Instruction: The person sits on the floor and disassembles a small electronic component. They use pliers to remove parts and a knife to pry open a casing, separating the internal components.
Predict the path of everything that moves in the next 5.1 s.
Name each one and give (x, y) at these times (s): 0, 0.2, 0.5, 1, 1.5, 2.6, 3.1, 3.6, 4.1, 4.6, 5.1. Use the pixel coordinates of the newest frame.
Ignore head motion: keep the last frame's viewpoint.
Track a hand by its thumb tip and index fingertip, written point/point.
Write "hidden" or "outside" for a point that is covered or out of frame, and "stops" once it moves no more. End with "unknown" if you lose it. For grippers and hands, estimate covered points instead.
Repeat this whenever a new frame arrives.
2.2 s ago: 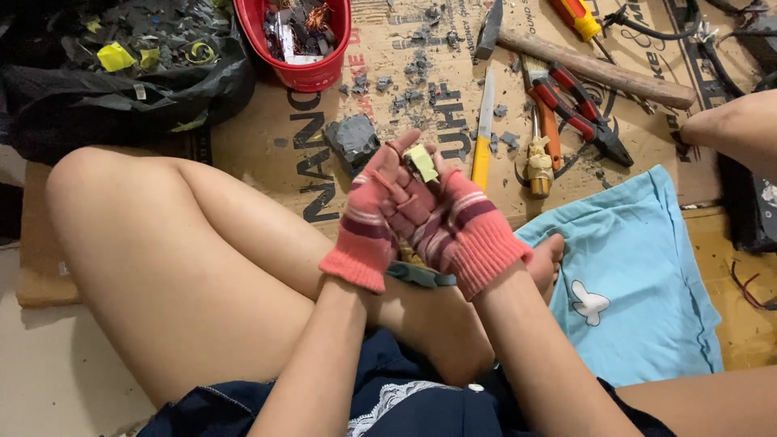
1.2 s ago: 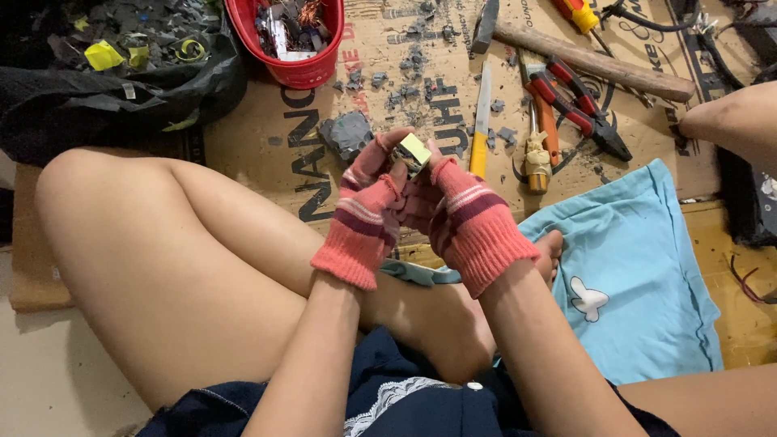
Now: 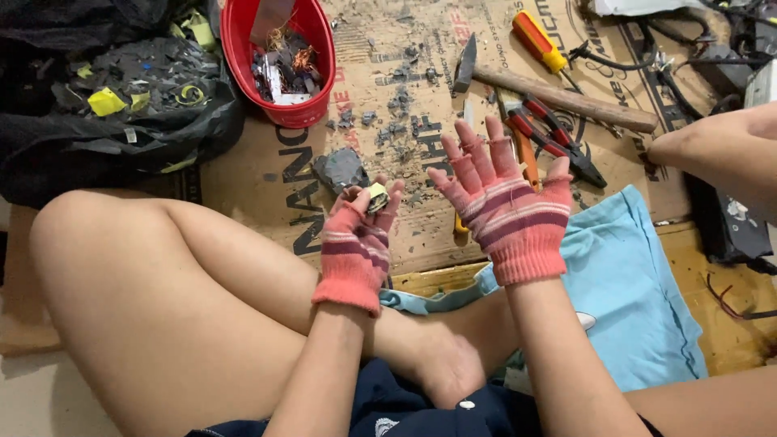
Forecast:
small yellow-wrapped transformer: (375, 197) (385, 193) (395, 192) (404, 185) (409, 197) (412, 200) (411, 201) (421, 206) (418, 210) (417, 206) (423, 209)
left hand: (363, 196)/(356, 193) (361, 184)/(379, 177) (369, 188)/(387, 180) (384, 180)/(394, 168) (394, 184)/(405, 178) (395, 183)/(415, 179) (395, 182)/(408, 176) (417, 191)/(417, 189) (408, 202)/(420, 192) (409, 202)/(419, 190) (417, 205)/(424, 190)
right hand: (569, 152)/(494, 116) (562, 149)/(485, 114) (549, 144)/(474, 124) (455, 163)/(447, 173) (424, 202)/(417, 193) (423, 202)/(427, 220) (419, 192)/(425, 222) (426, 203)/(432, 227) (423, 205)/(433, 230) (425, 202)/(429, 232) (428, 201)/(436, 227)

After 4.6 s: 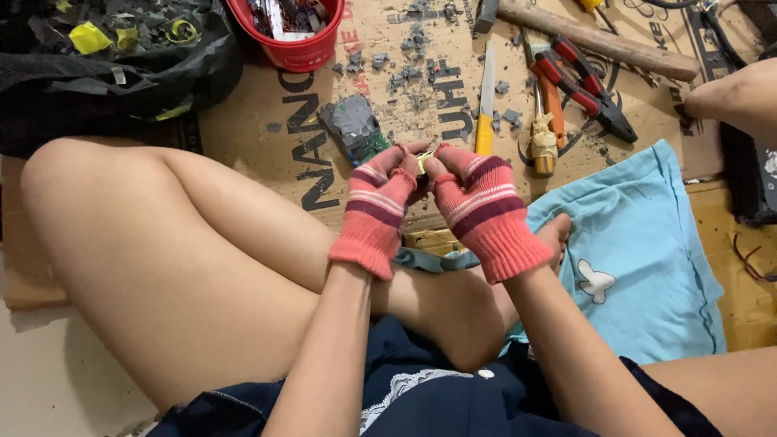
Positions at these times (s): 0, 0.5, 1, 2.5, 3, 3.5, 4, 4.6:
small yellow-wrapped transformer: (424, 164) (430, 168) (418, 155) (426, 165) (420, 163) (421, 164) (417, 162) (402, 153)
left hand: (415, 159)/(426, 146) (424, 163)/(432, 146) (404, 150)/(417, 134) (432, 168)/(428, 144) (420, 164)/(421, 138) (427, 168)/(426, 141) (423, 167)/(423, 141) (404, 157)/(400, 127)
right hand: (434, 160)/(436, 193) (436, 159)/(443, 188) (432, 158)/(414, 158) (441, 177)/(442, 181) (445, 168)/(443, 158) (445, 177)/(442, 173) (445, 173)/(440, 167) (421, 161)/(425, 185)

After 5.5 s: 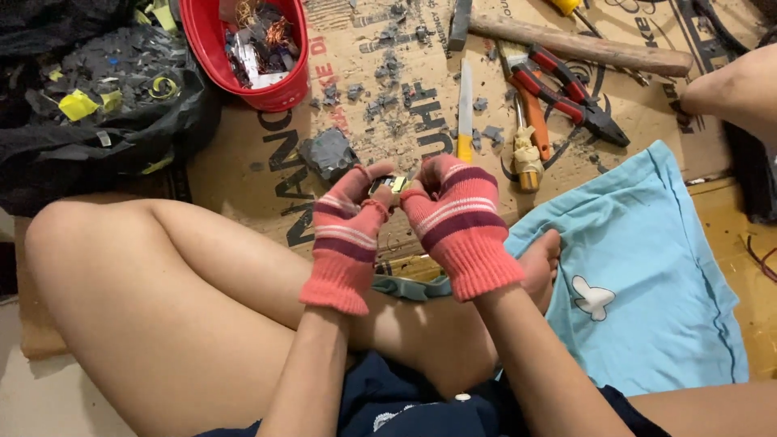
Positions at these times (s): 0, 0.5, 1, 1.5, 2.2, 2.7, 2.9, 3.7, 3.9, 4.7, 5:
small yellow-wrapped transformer: (388, 186) (384, 183) (397, 190) (392, 190) (396, 197) (387, 193) (387, 185) (471, 151) (476, 142) (404, 177) (400, 183)
strip of yellow tape: hidden hidden hidden (394, 184) (415, 184) (408, 176) (387, 184) hidden hidden hidden hidden
left hand: (389, 191)/(390, 164) (375, 184)/(374, 164) (389, 188)/(392, 172) (364, 171)/(371, 166) (414, 205)/(403, 185) (381, 191)/(389, 174) (376, 190)/(380, 168) (186, 196)/(278, 107) (189, 206)/(290, 120) (409, 181)/(400, 171) (396, 185)/(394, 182)
right hand: (420, 183)/(412, 196) (401, 175)/(400, 183) (417, 182)/(415, 186) (407, 171)/(410, 169) (433, 171)/(440, 165) (437, 161)/(439, 153) (444, 130)/(427, 148) (477, 163)/(464, 157) (487, 159)/(472, 145) (414, 151)/(424, 162) (404, 168)/(401, 188)

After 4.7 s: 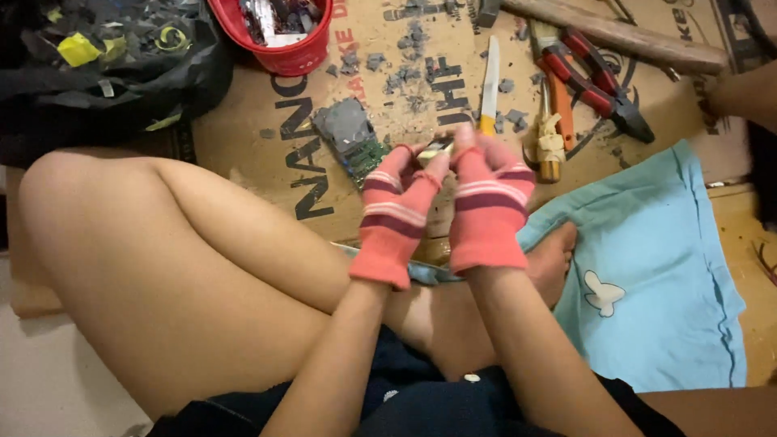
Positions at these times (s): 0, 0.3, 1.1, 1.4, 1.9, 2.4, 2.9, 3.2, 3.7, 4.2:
small yellow-wrapped transformer: (435, 152) (429, 158) (417, 172) (416, 176) (413, 182) (411, 189) stops
strip of yellow tape: hidden hidden (411, 176) (392, 164) (359, 141) (321, 116) (277, 76) (247, 50) (193, 1) (193, 1)
left hand: (450, 154)/(437, 144) (433, 158)/(429, 155) (395, 156)/(406, 150) (426, 184)/(416, 178) (422, 165)/(414, 158) (315, 124)/(311, 126) outside (177, 6)/outside outside (410, 98)/(406, 71)
right hand: (459, 123)/(463, 136) (443, 141)/(436, 162) (433, 129)/(432, 142) (440, 125)/(436, 145) (426, 152)/(413, 167) (480, 108)/(477, 102) (475, 120)/(470, 125) (467, 122)/(463, 127) (470, 127)/(455, 133) (461, 140)/(448, 139)

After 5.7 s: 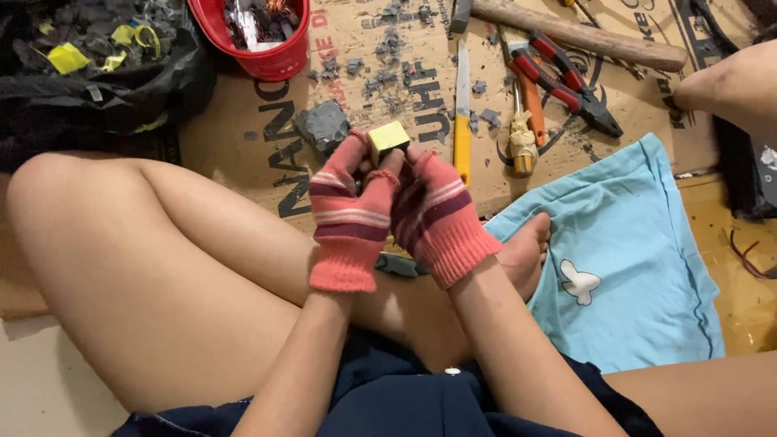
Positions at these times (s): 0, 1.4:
small yellow-wrapped transformer: (390, 141) (395, 160)
left hand: (401, 156)/(387, 140) (414, 189)/(380, 146)
right hand: (402, 121)/(376, 146) (407, 138)/(408, 143)

